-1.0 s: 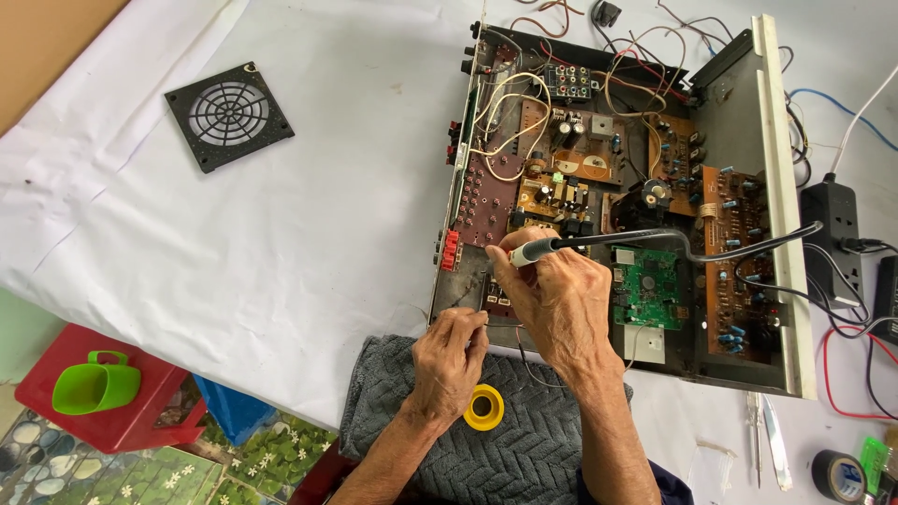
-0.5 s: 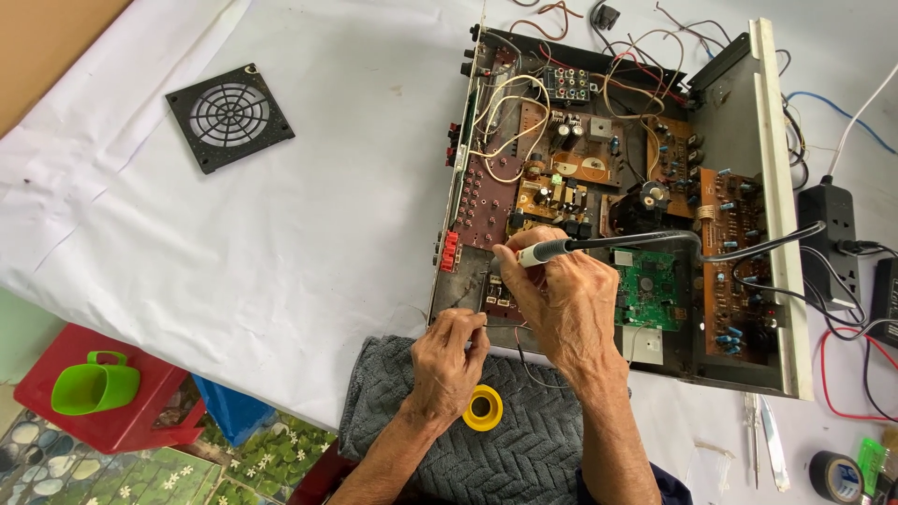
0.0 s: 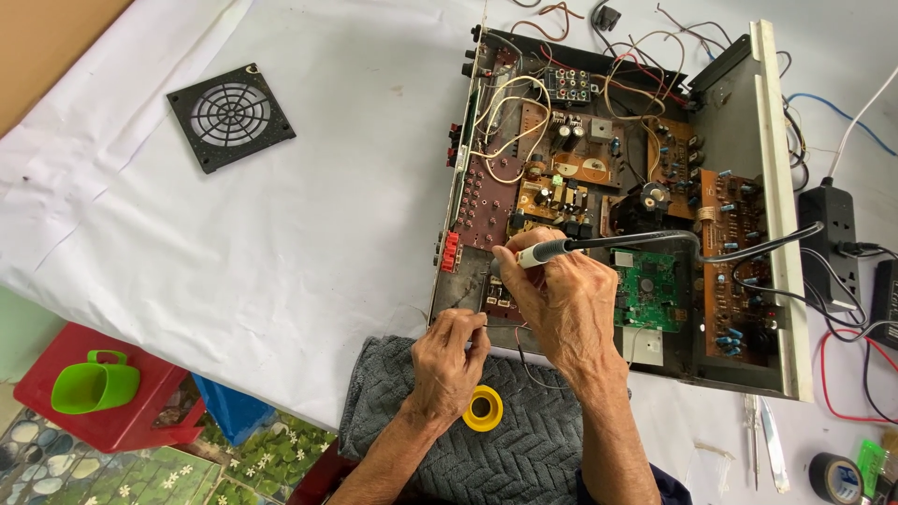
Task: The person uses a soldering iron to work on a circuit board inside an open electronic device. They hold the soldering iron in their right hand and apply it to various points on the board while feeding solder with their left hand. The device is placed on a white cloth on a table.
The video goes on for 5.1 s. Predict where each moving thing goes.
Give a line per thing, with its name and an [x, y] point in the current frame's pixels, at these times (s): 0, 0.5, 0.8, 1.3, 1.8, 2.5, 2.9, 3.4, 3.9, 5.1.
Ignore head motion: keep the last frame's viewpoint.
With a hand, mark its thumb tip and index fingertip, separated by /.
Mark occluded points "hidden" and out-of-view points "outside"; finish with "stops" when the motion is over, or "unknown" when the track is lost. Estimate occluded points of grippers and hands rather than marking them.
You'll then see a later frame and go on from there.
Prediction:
soldering iron with grey and white handle: [537, 254] [533, 253] [533, 253] [535, 254] [536, 250] [546, 245] [555, 240] [559, 236] [553, 246] [541, 247]
right hand: [500, 253]/[513, 257] [495, 252]/[508, 257] [496, 252]/[508, 258] [499, 251]/[511, 258] [499, 250]/[511, 255] [511, 242]/[514, 255] [524, 235]/[527, 251] [534, 229]/[533, 245] [524, 238]/[529, 251] [512, 241]/[514, 252]

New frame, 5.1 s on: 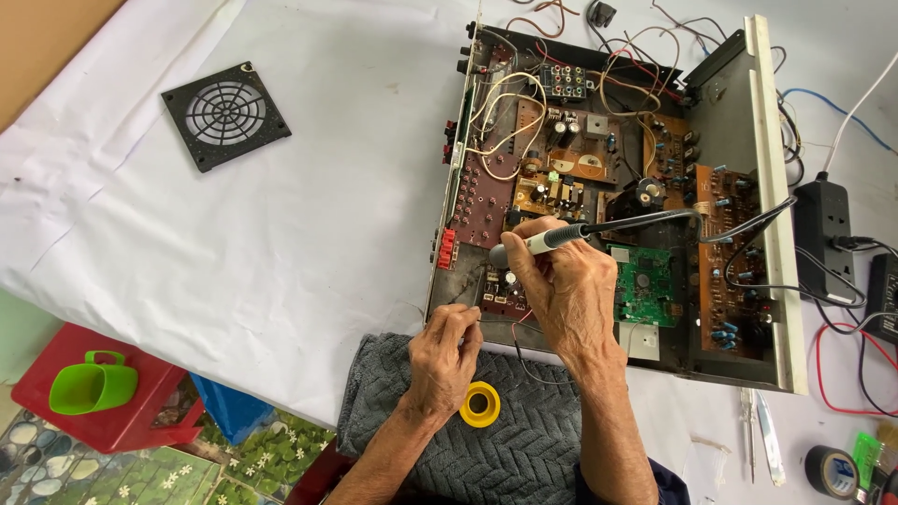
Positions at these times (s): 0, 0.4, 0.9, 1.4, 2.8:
left hand: [473, 317]/[476, 315] [471, 318]/[476, 316] [473, 317]/[476, 314] [475, 316]/[477, 313] [525, 402]/[508, 380]

